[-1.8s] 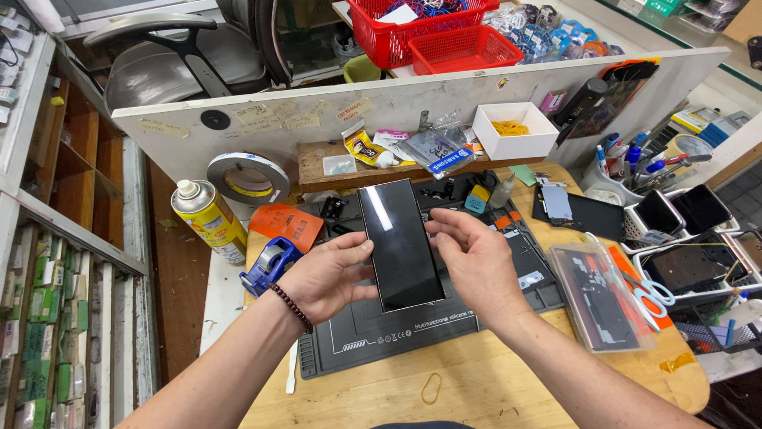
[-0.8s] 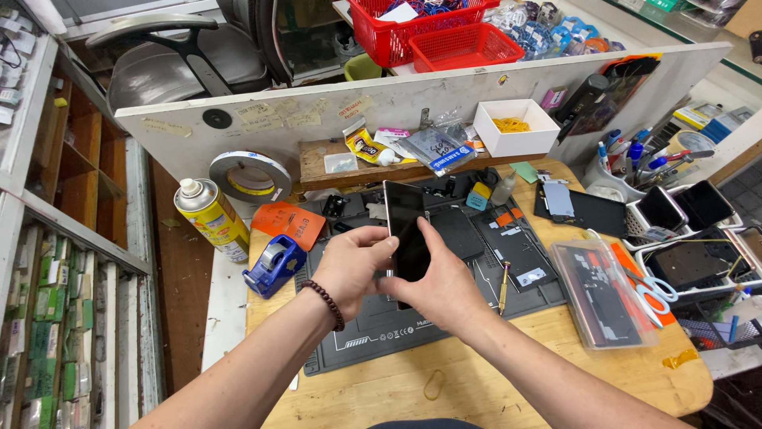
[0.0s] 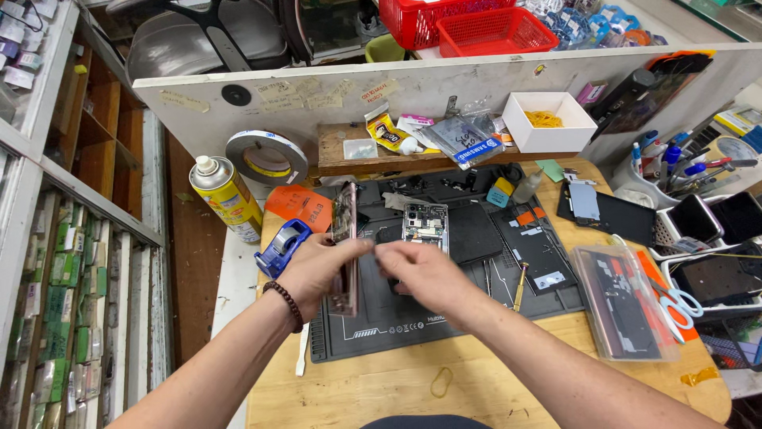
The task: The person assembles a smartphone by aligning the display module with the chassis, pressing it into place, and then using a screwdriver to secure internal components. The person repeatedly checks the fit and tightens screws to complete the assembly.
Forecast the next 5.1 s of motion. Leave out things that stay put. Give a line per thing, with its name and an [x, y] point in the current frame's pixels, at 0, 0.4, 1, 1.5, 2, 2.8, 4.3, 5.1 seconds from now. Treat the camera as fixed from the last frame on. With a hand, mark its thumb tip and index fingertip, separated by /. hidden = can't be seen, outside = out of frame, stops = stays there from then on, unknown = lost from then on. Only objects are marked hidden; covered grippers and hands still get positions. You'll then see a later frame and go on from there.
pink-framed phone display assembly: [345, 248] [342, 281] [392, 238] [426, 237] [443, 234] [464, 232] [477, 210] [491, 240]
left hand: [369, 242]/[369, 250] [346, 312]/[317, 277] [397, 284]/[361, 218] [393, 238]/[412, 234] [413, 245]/[431, 232] [452, 258]/[462, 237] [451, 230]/[458, 220] [435, 225]/[443, 226]
right hand: [385, 254]/[375, 249] [453, 261]/[457, 257] [417, 242]/[397, 248] [470, 206]/[443, 216] [473, 225]/[454, 227] [459, 219]/[460, 209] [444, 239]/[498, 175] [526, 218]/[468, 212]

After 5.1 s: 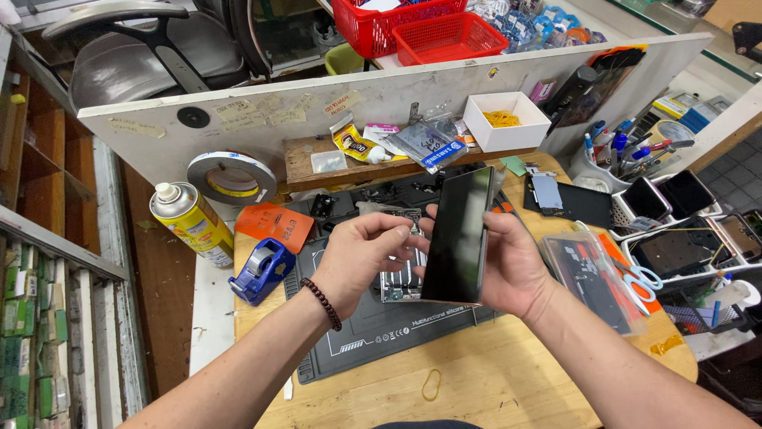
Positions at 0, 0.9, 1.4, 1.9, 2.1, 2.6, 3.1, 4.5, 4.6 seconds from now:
pink-framed phone display assembly: [458, 236] [463, 233] [430, 224] [430, 230] [434, 233] [436, 225] [429, 239] [429, 241] [416, 241]
silver phone chassis: [401, 265] [401, 265] [401, 265] [401, 265] [401, 265] [401, 265] hidden [376, 244] [371, 244]
left hand: [405, 227]/[413, 227] [403, 245]/[410, 245] [412, 235]/[427, 222] [398, 230]/[417, 230] [402, 229]/[419, 233] [403, 227]/[417, 229] [403, 246]/[419, 237] [367, 288]/[342, 221] [364, 288]/[336, 221]
right hand: [488, 212]/[434, 211] [464, 216]/[450, 230] [469, 198]/[443, 200] [462, 209]/[446, 199] [464, 216]/[455, 195] [467, 212]/[454, 210] [459, 224]/[440, 225] [443, 232]/[435, 237] [429, 231]/[423, 237]

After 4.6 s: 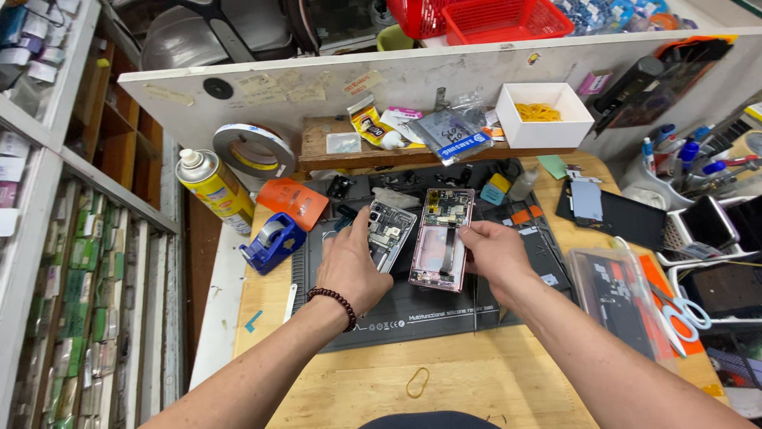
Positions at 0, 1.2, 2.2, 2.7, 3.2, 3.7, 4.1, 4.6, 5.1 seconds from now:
pink-framed phone display assembly: [442, 238] [448, 245] [448, 245] [442, 247] [420, 249] [415, 243] [414, 241] stops
silver phone chassis: [385, 237] [545, 261] [637, 297] [620, 288] stops
left hand: [382, 280]/[363, 208] [507, 273]/[512, 268] [523, 281]/[520, 285] [414, 246]/[409, 242] [440, 265]/[404, 230] [436, 288]/[421, 226] [433, 283]/[420, 218] stops
right hand: [461, 229]/[454, 235] [493, 297]/[561, 230] [592, 295]/[621, 264] [461, 277]/[465, 259] [455, 272]/[457, 270] [463, 244]/[452, 214] [460, 244]/[440, 209] [455, 247]/[429, 221] [454, 243]/[440, 213]

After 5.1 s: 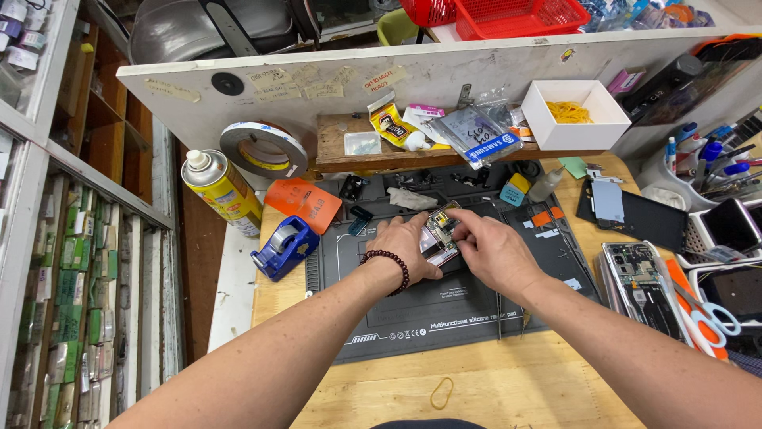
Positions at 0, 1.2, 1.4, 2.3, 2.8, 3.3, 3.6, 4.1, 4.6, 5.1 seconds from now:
left hand: [439, 282]/[423, 215] [440, 282]/[424, 214] [440, 281]/[424, 214] [383, 267]/[372, 239] [379, 258]/[381, 244] [382, 260]/[379, 239] [400, 252]/[398, 232] [445, 281]/[420, 234] [444, 282]/[421, 230] [444, 283]/[422, 227]
right hand: [465, 243]/[450, 212] [463, 245]/[444, 215] [460, 248]/[440, 214] [459, 251]/[439, 216] [461, 250]/[443, 213] [461, 249]/[442, 213] [472, 238]/[469, 218] [484, 242]/[480, 231] stops

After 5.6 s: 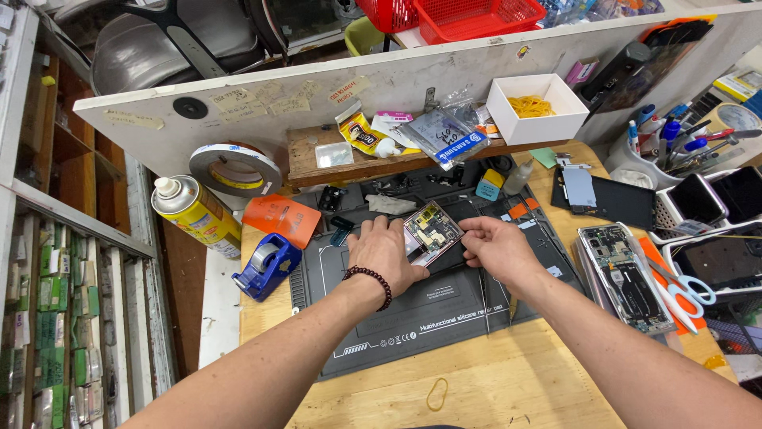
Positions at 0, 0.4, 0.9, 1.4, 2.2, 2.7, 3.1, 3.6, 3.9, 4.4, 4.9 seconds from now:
pink-framed phone display assembly: [418, 240] [408, 225] [404, 222] [409, 239] [406, 249] [392, 258] [385, 258] [384, 259] [387, 260] [381, 258] [397, 251]
small metal pin tool: hidden hidden hidden hidden hidden hidden hidden hidden hidden [392, 203] [418, 205]
metal tweezers: [485, 302] [485, 302] [485, 302] [485, 302] [485, 289] [487, 273] [498, 299] hidden hidden hidden hidden
left hand: [424, 276]/[399, 232] [410, 266]/[386, 209] [408, 263]/[384, 198] [401, 273]/[386, 222] [407, 287]/[391, 235] [391, 302]/[377, 251] [361, 197]/[355, 194] [320, 139]/[281, 135] [299, 140]/[286, 141] [380, 197]/[383, 203] [430, 244]/[402, 209]
right hand: [462, 238]/[455, 228] [459, 224]/[452, 215] [449, 229]/[440, 221] [466, 252]/[461, 255] [482, 282]/[487, 255] [482, 272]/[488, 257] [459, 232]/[463, 232] [428, 235]/[426, 235] [430, 237]/[427, 238] [414, 208]/[405, 215] [455, 222]/[454, 221]

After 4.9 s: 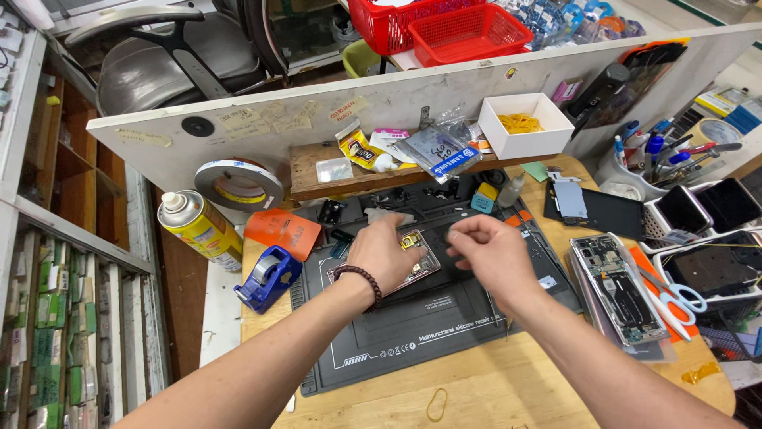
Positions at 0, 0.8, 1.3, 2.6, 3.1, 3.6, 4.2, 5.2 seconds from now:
pink-framed phone display assembly: [395, 265] [413, 238] [401, 229] [410, 234] [410, 241] [399, 247] [391, 258] [396, 266]
small metal pin tool: [415, 219] [455, 223] [438, 211] [442, 224] [442, 232] [442, 239] [438, 257] [458, 254]
left hand: [427, 257]/[400, 223] [421, 273]/[395, 220] [417, 265]/[387, 201] [420, 273]/[393, 225] [419, 277]/[396, 226] [412, 276]/[399, 228] [400, 283]/[393, 245] [416, 298]/[390, 248]
right hand: [451, 236]/[450, 235] [466, 218]/[461, 219] [452, 204]/[446, 201] [447, 216]/[444, 216] [446, 221]/[445, 222] [447, 237]/[441, 234] [440, 260]/[437, 266] [463, 252]/[461, 259]

